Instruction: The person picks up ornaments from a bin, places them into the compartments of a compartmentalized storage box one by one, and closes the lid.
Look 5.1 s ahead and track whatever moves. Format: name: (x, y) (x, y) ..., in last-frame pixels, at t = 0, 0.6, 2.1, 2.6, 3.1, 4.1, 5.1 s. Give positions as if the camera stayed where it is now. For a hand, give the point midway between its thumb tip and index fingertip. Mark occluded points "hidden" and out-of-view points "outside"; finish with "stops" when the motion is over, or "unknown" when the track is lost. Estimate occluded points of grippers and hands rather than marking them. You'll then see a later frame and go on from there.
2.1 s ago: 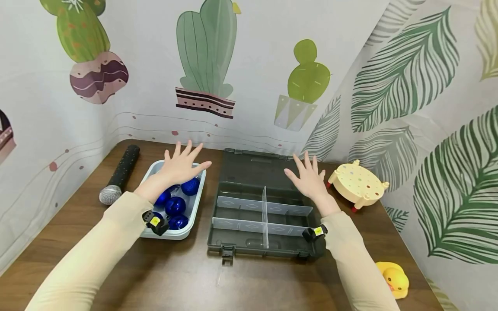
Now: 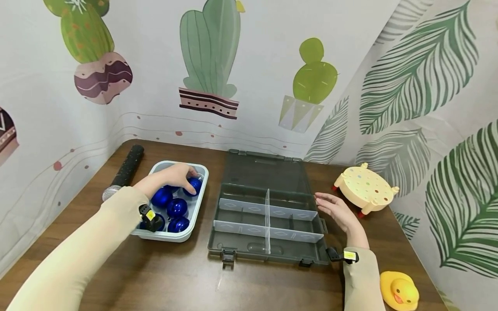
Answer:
glittery blue ball ornament: (193, 186) (194, 186) (202, 165) (250, 169) (282, 182) (294, 198) (294, 199)
left hand: (196, 184) (197, 188) (206, 164) (257, 169) (289, 184) (300, 201) (300, 202)

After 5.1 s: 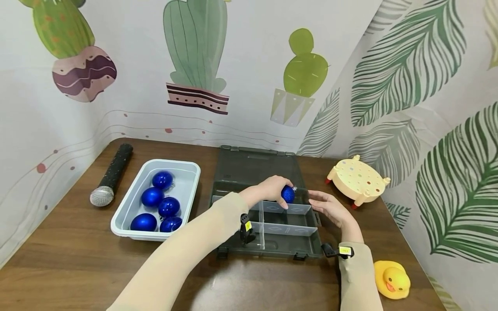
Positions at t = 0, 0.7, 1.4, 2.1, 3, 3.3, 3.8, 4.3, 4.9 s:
glittery blue ball ornament: (287, 194) (298, 199) stops
shiny blue ball ornament: (163, 181) (163, 181) (163, 181) (163, 181) (163, 180) (166, 181) (167, 180) (166, 174) (177, 163)
left hand: (293, 196) (283, 185) (209, 161) (172, 175) (171, 182) (172, 185) (172, 184) (172, 178) (184, 164)

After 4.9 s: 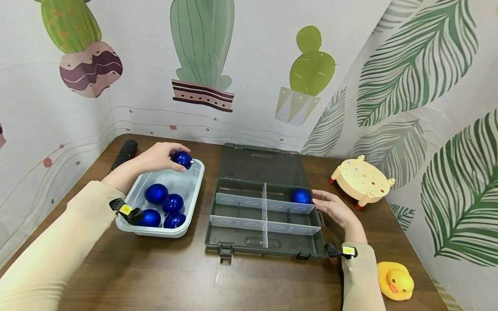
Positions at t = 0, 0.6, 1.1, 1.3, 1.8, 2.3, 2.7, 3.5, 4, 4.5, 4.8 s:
shiny blue ball ornament: (182, 160) (210, 158) (235, 176) (239, 179) (244, 185) (244, 186) (244, 187) (245, 192) stops
left hand: (188, 161) (217, 158) (241, 176) (246, 181) (250, 188) (251, 189) (251, 189) (249, 189) (233, 176) (199, 178) (186, 184)

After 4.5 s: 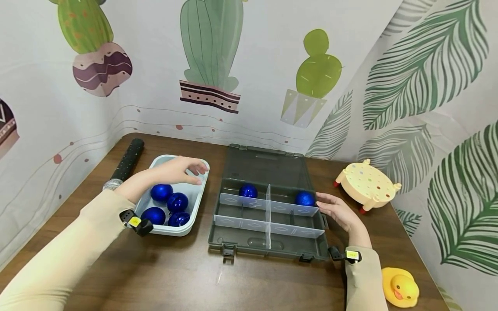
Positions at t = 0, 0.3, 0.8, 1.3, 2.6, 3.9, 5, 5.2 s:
shiny blue ball ornament: (177, 202) (177, 202) (177, 202) (179, 201) (185, 178) (278, 176) (310, 210) (311, 212)
left hand: (204, 177) (191, 183) (185, 198) (181, 207) (191, 179) (286, 175) (317, 213) (318, 216)

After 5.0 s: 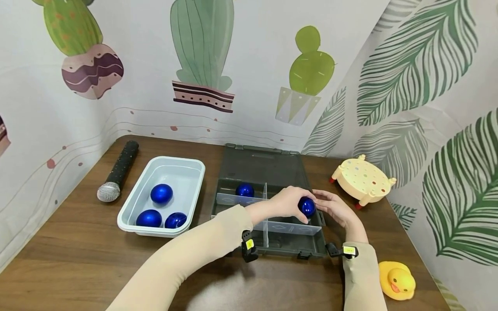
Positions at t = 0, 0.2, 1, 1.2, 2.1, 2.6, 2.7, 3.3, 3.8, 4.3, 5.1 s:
shiny blue ball ornament: (306, 207) (307, 209) (305, 213) (304, 216) stops
left hand: (314, 211) (314, 213) (313, 217) (313, 217) (285, 199) (235, 179) (226, 175) (181, 174) (175, 189) (171, 197) (173, 194)

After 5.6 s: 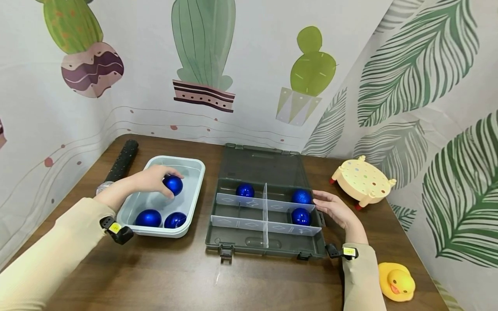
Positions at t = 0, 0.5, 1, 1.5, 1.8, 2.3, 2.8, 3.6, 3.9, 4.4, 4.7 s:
matte blue ball ornament: (172, 185) (187, 174) (218, 172) (254, 183) (272, 197) (283, 206) (284, 208) (283, 211) (282, 212) (278, 216) (278, 216)
left hand: (179, 188) (193, 176) (224, 174) (262, 188) (280, 201) (292, 209) (294, 212) (292, 215) (291, 215) (285, 206) (276, 201)

